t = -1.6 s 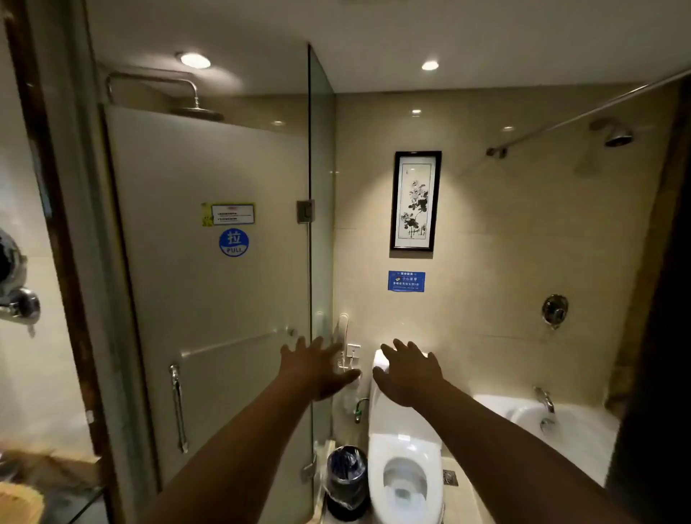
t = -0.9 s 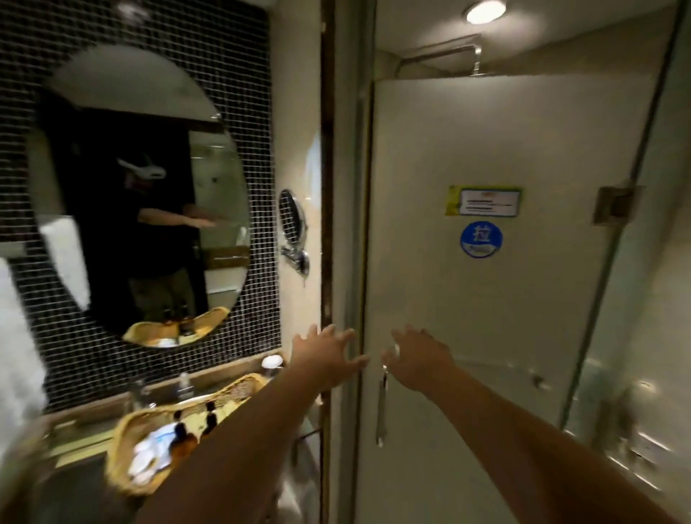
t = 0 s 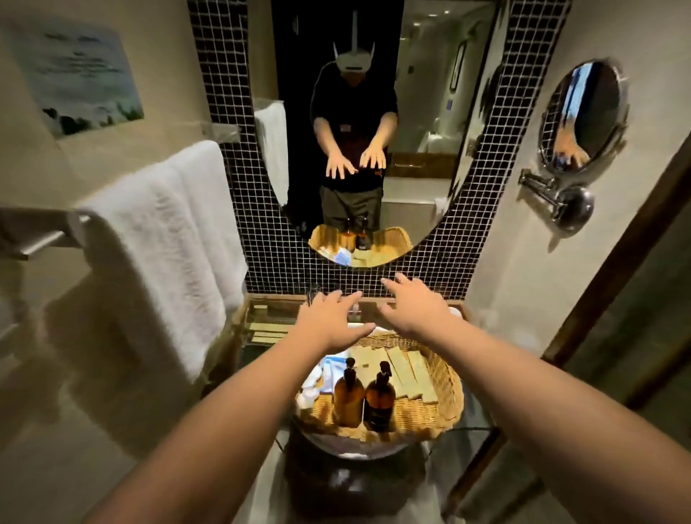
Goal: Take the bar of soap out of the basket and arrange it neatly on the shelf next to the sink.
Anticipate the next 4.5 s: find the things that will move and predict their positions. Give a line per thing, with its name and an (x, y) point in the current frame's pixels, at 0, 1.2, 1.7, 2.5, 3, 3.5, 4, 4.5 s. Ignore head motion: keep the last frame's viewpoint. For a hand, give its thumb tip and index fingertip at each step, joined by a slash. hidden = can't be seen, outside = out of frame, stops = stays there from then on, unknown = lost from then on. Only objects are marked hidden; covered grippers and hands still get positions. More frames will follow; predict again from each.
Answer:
small tan soap box: hidden hidden (356, 348) (312, 300) (275, 295) (260, 297) (264, 303) hidden
small tan soap box: hidden (367, 372) (369, 368) (335, 306) (303, 285) (279, 291) (277, 295) (272, 305)
left hand: (376, 322)/(359, 289) (358, 371)/(365, 353) (357, 369)/(367, 355) (325, 304)/(310, 301) (283, 298)/(274, 291) (260, 302)/(264, 294) (266, 305)/(264, 302) (267, 329)/(267, 311)
right hand: (376, 301)/(383, 275) (375, 380)/(373, 357) (368, 384)/(372, 358) (335, 320)/(336, 300) (301, 294)/(304, 281) (285, 290)/(282, 287) (278, 298)/(276, 291) (281, 317)/(277, 305)

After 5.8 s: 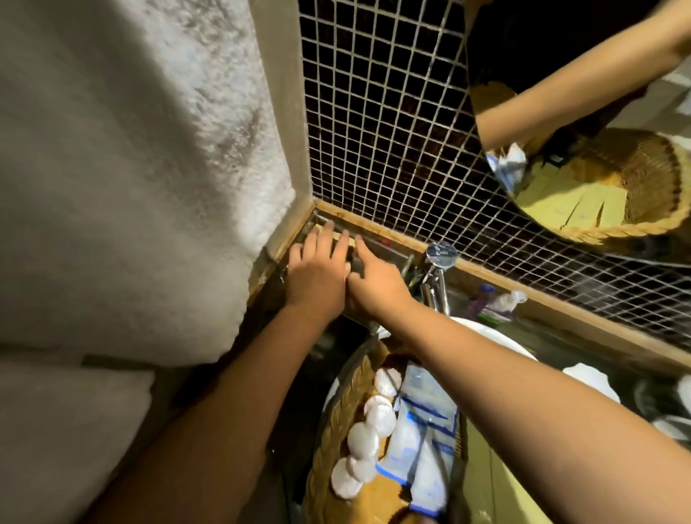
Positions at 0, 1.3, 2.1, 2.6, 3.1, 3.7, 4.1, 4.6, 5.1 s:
small tan soap box: hidden (473, 490) (476, 361) (415, 273) (369, 243) (350, 247) (345, 247) stops
left hand: (346, 271)/(343, 226) (458, 504)/(461, 457) (486, 405)/(486, 321) (387, 286)/(426, 189) (345, 241)/(374, 223) (337, 289)/(359, 232) (342, 287)/(355, 236) (332, 297)/(340, 248) (335, 296)/(342, 247)
right hand: (349, 269)/(360, 232) (469, 501)/(482, 498) (477, 385)/(485, 367) (407, 285)/(426, 263) (372, 258)/(372, 234) (366, 257)/(363, 247) (363, 257)/(360, 250) (356, 264)/(356, 250) (358, 285)/(359, 240)

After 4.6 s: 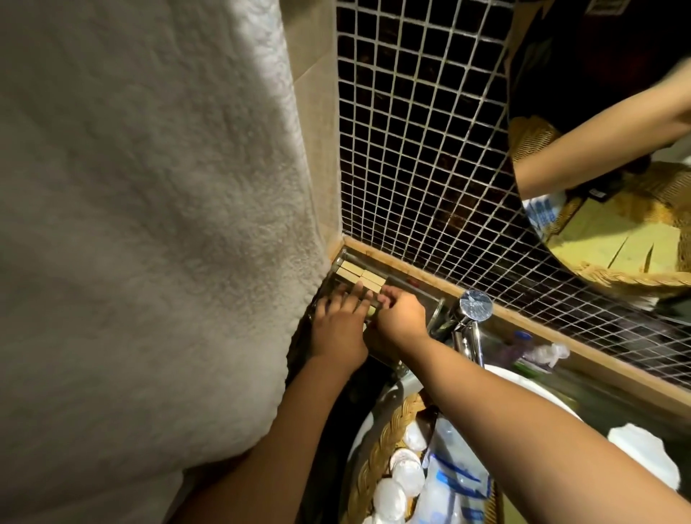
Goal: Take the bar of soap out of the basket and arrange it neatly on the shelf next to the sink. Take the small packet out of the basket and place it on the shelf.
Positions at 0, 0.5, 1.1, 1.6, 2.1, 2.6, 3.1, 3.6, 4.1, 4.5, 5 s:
small blue and white packet: outside outside outside outside outside (509, 428) (472, 282) (409, 274) (406, 296) stops
left hand: (359, 336)/(368, 287) (362, 337)/(370, 287) (475, 427)/(490, 391) outside/(459, 492) outside/(443, 477) (480, 430)/(489, 416) (436, 279)/(436, 259) (400, 273)/(391, 258) (403, 280)/(393, 276) (404, 286)/(402, 290) (394, 288)/(392, 289)
right hand: (384, 303)/(383, 287) (385, 327)/(388, 280) (492, 416)/(477, 377) outside/(467, 491) outside/(475, 479) (510, 466)/(551, 397) (476, 328)/(492, 270) (420, 295)/(419, 273) (407, 311)/(419, 279) (412, 318)/(419, 286) (393, 321)/(413, 283)

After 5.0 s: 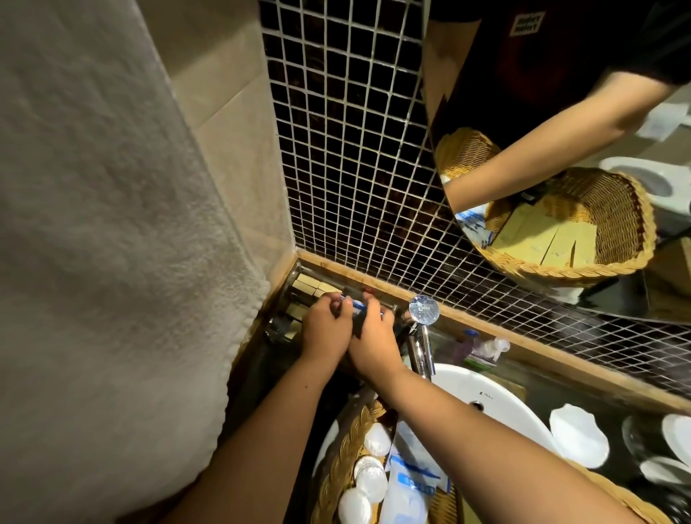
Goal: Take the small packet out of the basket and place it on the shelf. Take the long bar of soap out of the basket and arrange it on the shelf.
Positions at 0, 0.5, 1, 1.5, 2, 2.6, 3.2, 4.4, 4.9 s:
long tan soap box: outside outside outside outside outside outside outside (476, 435) (337, 345)
left hand: (348, 299)/(346, 300) (343, 318)/(334, 286) (349, 356)/(358, 297) (347, 349)/(353, 296) (424, 424)/(434, 362) outside/(506, 494) outside/(481, 456) (426, 359)/(428, 343) (311, 341)/(292, 308)
right hand: (349, 331)/(366, 292) (353, 345)/(370, 295) (349, 343)/(366, 302) (343, 352)/(363, 303) (443, 428)/(452, 365) outside/(530, 522) outside/(487, 504) (478, 483)/(483, 425) (384, 376)/(358, 336)

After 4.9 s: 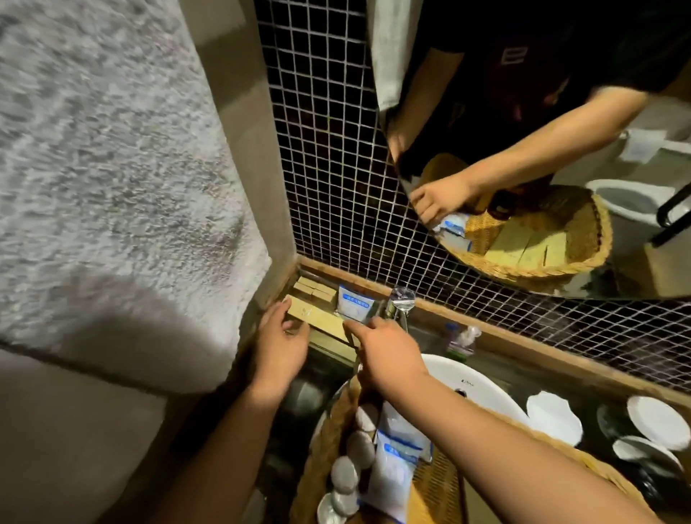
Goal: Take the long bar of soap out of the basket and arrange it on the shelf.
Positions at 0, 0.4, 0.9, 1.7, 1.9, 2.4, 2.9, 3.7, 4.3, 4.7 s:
long tan soap box: (327, 323) (316, 313) (317, 311) (316, 312) (313, 309) (382, 351) (459, 477) (444, 496) stops
long tan soap box: outside outside outside outside outside outside outside (467, 472) (484, 481) (448, 417)
left hand: (307, 324)/(292, 298) (312, 331)/(300, 304) (316, 337)/(303, 302) (321, 333)/(304, 303) (316, 333)/(299, 299) (370, 324)/(366, 293) (463, 450)/(472, 418) (445, 443)/(450, 412) (438, 439)/(448, 412) (446, 441)/(425, 356)
right hand: (368, 353)/(346, 319) (352, 338)/(340, 324) (348, 333)/(337, 315) (356, 338)/(340, 318) (358, 343)/(340, 315) (389, 405)/(403, 356) (448, 503)/(472, 523) (468, 485)/(468, 480) (480, 470)/(459, 458) (461, 424)/(444, 401)

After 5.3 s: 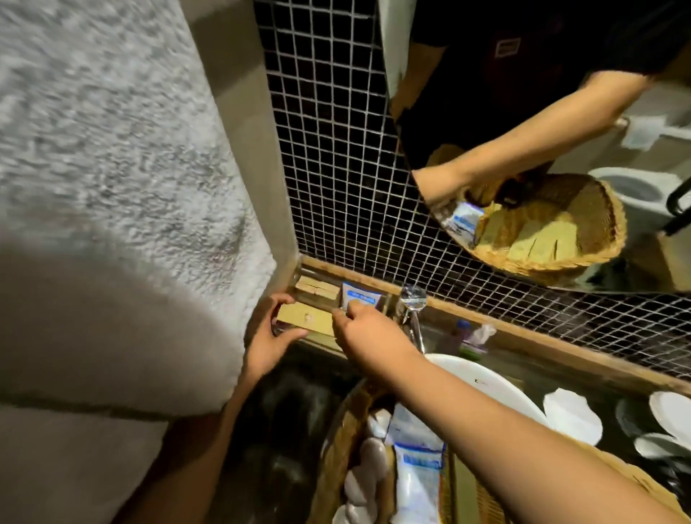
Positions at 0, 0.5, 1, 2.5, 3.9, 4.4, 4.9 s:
long tan soap box: (320, 322) (321, 314) (321, 312) (327, 315) stops
left hand: (303, 337)/(293, 309) (310, 358)/(315, 310) (307, 362)/(311, 308) (308, 361)/(311, 305) (312, 363)/(320, 307) (320, 367)/(322, 311) (322, 362)/(327, 308)
right hand: (345, 333)/(339, 311) (342, 330)/(325, 295) (328, 327)/(324, 301) (363, 331)/(360, 316) (362, 340)/(352, 311) (315, 369)/(333, 325) (321, 362)/(339, 321)

